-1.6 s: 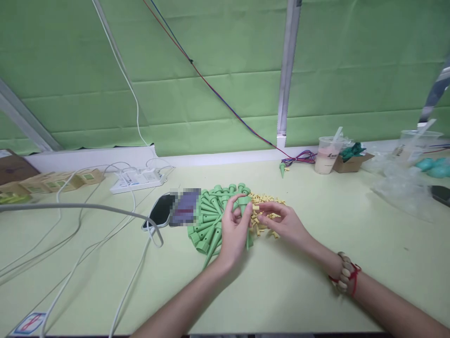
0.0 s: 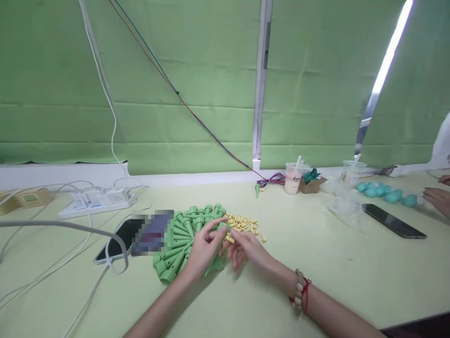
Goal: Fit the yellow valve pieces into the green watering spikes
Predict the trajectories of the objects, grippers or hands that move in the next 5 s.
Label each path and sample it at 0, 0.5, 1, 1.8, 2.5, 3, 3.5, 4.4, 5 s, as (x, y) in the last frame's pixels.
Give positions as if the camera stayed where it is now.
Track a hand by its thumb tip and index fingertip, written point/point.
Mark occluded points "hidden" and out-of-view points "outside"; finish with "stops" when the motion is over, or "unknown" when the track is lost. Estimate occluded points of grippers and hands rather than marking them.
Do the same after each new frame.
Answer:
green watering spike: (221, 233) (223, 231) (222, 248) (223, 251) (219, 242) (223, 244) (236, 222) (233, 231) (233, 235)
yellow valve piece: (230, 238) (229, 239) (234, 241) (231, 241) (230, 246) (233, 234) (245, 219) (243, 224) (242, 228)
left hand: (229, 227)/(229, 218) (227, 230)/(225, 224) (231, 226)/(233, 224) (229, 227)/(232, 231) (229, 234)/(232, 236) (229, 224)/(229, 222) (235, 234)/(237, 226) (238, 242)/(244, 238) (237, 239)/(248, 241)
right hand: (231, 226)/(225, 249) (228, 233)/(226, 242) (233, 246)/(238, 248) (230, 233)/(234, 255) (223, 248)/(227, 261) (229, 236)/(228, 235) (240, 222)/(237, 222) (243, 226)/(240, 230) (237, 234)/(243, 236)

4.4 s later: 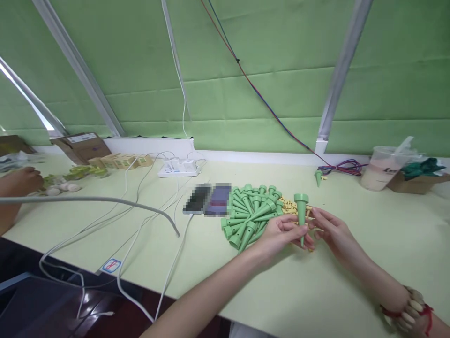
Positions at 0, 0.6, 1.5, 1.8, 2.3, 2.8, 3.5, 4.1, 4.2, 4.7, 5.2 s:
green watering spike: (302, 214) (301, 218) (292, 216) (291, 211) (288, 206) (286, 205) (308, 207) (292, 208) (286, 208) (300, 204) (299, 218)
yellow valve piece: (310, 208) (309, 212) (303, 208) (306, 209) (302, 209) (300, 208) (317, 205) (305, 208) (300, 209) (310, 198) (309, 212)
left hand: (311, 227)/(312, 223) (311, 224)/(318, 227) (302, 213)/(291, 209) (301, 217)/(290, 220) (293, 212)/(284, 201) (293, 212)/(285, 212) (294, 211)/(286, 198) (299, 218)/(285, 191) (297, 218)/(288, 196) (308, 201)/(300, 193) (309, 211)/(304, 220)
right hand: (312, 211)/(304, 213) (304, 217)/(308, 220) (306, 208)/(299, 209) (309, 208)/(303, 212) (301, 213)/(297, 208) (300, 213)/(294, 207) (319, 202)/(309, 207) (308, 206)/(297, 208) (306, 207)/(296, 211) (313, 204)/(302, 199) (307, 212)/(309, 215)

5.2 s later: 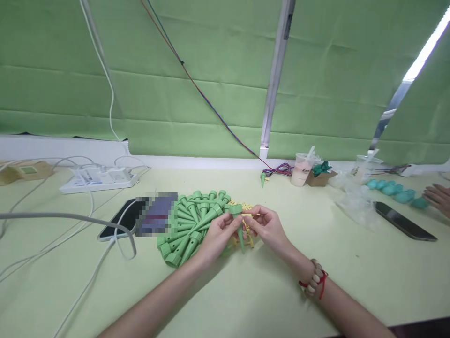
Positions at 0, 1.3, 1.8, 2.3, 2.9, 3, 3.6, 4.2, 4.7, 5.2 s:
green watering spike: (238, 223) (239, 216) (238, 212) (236, 212) (241, 217) (241, 217) (242, 220) (240, 218) (234, 223) (239, 216)
yellow valve piece: (247, 216) (243, 225) (243, 222) (245, 221) (250, 228) (249, 227) (246, 230) (244, 226) (246, 220) (244, 222)
left hand: (246, 215)/(243, 225) (243, 219)/(242, 208) (242, 217)/(244, 207) (241, 216)/(246, 215) (244, 220)/(251, 225) (244, 218)/(250, 226) (244, 221)/(245, 210) (241, 218)/(246, 209) (240, 212)/(242, 208) (242, 215)/(242, 205)
right hand: (243, 217)/(248, 219) (239, 225)/(250, 228) (241, 224)/(245, 229) (244, 218)/(239, 231) (245, 223)/(243, 229) (245, 222)/(243, 228) (239, 229)/(243, 230) (240, 230)/(240, 231) (245, 216)/(241, 224) (243, 223)/(258, 226)

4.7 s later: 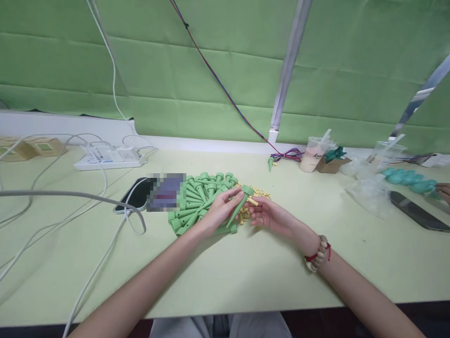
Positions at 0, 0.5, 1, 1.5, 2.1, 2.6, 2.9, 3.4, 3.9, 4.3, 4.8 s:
green watering spike: (240, 204) (246, 197) (248, 192) (246, 193) (250, 196) (250, 192) (249, 191) (249, 194) (236, 202) (241, 199) (245, 196)
left hand: (248, 193)/(249, 190) (249, 196)/(248, 187) (250, 195)/(255, 183) (247, 194)/(250, 186) (251, 196)/(253, 210) (250, 195)/(250, 184) (247, 193)/(249, 186) (245, 197)/(251, 195) (242, 194)/(239, 206) (244, 202)/(240, 200) (241, 199)/(245, 206)
right hand: (251, 197)/(247, 205) (250, 204)/(264, 208) (254, 196)/(250, 207) (248, 201)/(243, 210) (252, 200)/(252, 217) (250, 203)/(261, 209) (247, 202)/(244, 213) (247, 203)/(245, 207) (245, 198)/(244, 203) (248, 198)/(243, 209) (250, 202)/(243, 213)

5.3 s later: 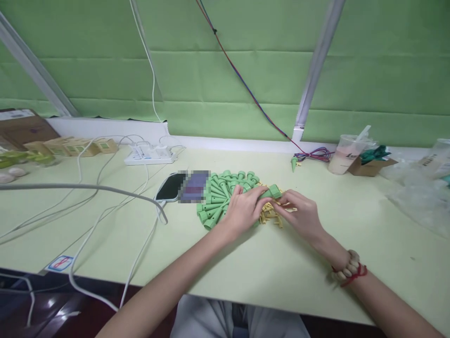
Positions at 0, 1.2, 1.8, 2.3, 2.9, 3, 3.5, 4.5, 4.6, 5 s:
green watering spike: (294, 163) (294, 163) (294, 163) (294, 163) (294, 163) (294, 163) (275, 168) (265, 207) (263, 204) (256, 215)
yellow valve piece: (299, 164) (299, 164) (299, 164) (299, 164) (299, 164) (299, 164) (279, 171) (274, 201) (271, 201) (264, 207)
left hand: (270, 198)/(269, 192) (239, 187)/(236, 176) (265, 208)/(268, 205) (268, 206)/(272, 208) (268, 208)/(272, 209) (270, 210)/(273, 211) (270, 211)/(275, 206) (271, 202)/(266, 197) (269, 202)/(264, 195) (269, 197)/(269, 200)
right hand: (274, 204)/(280, 211) (283, 187)/(283, 183) (279, 172)/(281, 173) (337, 181)/(335, 181) (286, 175)/(284, 174) (284, 173)/(284, 167) (282, 171)/(280, 171) (271, 203)/(279, 222) (269, 205)/(279, 226) (267, 212)/(265, 238)

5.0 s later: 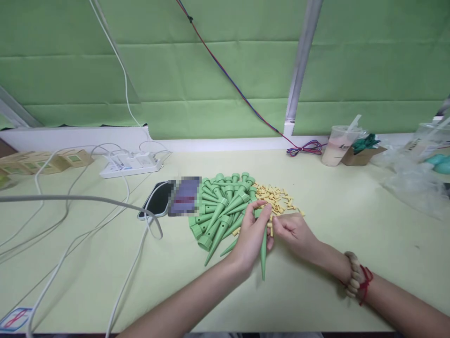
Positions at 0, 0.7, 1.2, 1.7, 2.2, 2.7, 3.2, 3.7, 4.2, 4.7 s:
green watering spike: hidden hidden (324, 221) (289, 211) (289, 219) (291, 229) (298, 216) (293, 219) (297, 218) (280, 217)
yellow valve piece: (271, 223) (301, 215) (312, 219) (299, 212) (295, 216) (294, 222) (307, 218) (299, 217) (296, 216) (287, 219)
left hand: (271, 203)/(270, 204) (286, 212)/(279, 199) (288, 215)/(279, 203) (286, 218)/(282, 209) (288, 218)/(288, 203) (288, 213)/(287, 209) (286, 218)/(281, 207) (286, 212)/(272, 199) (285, 211)/(267, 195) (290, 215)/(272, 204)
right hand: (269, 219)/(271, 249) (281, 209)/(286, 233) (286, 212)/(291, 232) (289, 210)/(295, 234) (297, 210)/(300, 238) (290, 213)/(301, 234) (283, 205)/(296, 223) (285, 206)/(285, 238) (283, 208)/(281, 239) (289, 215)/(296, 239)

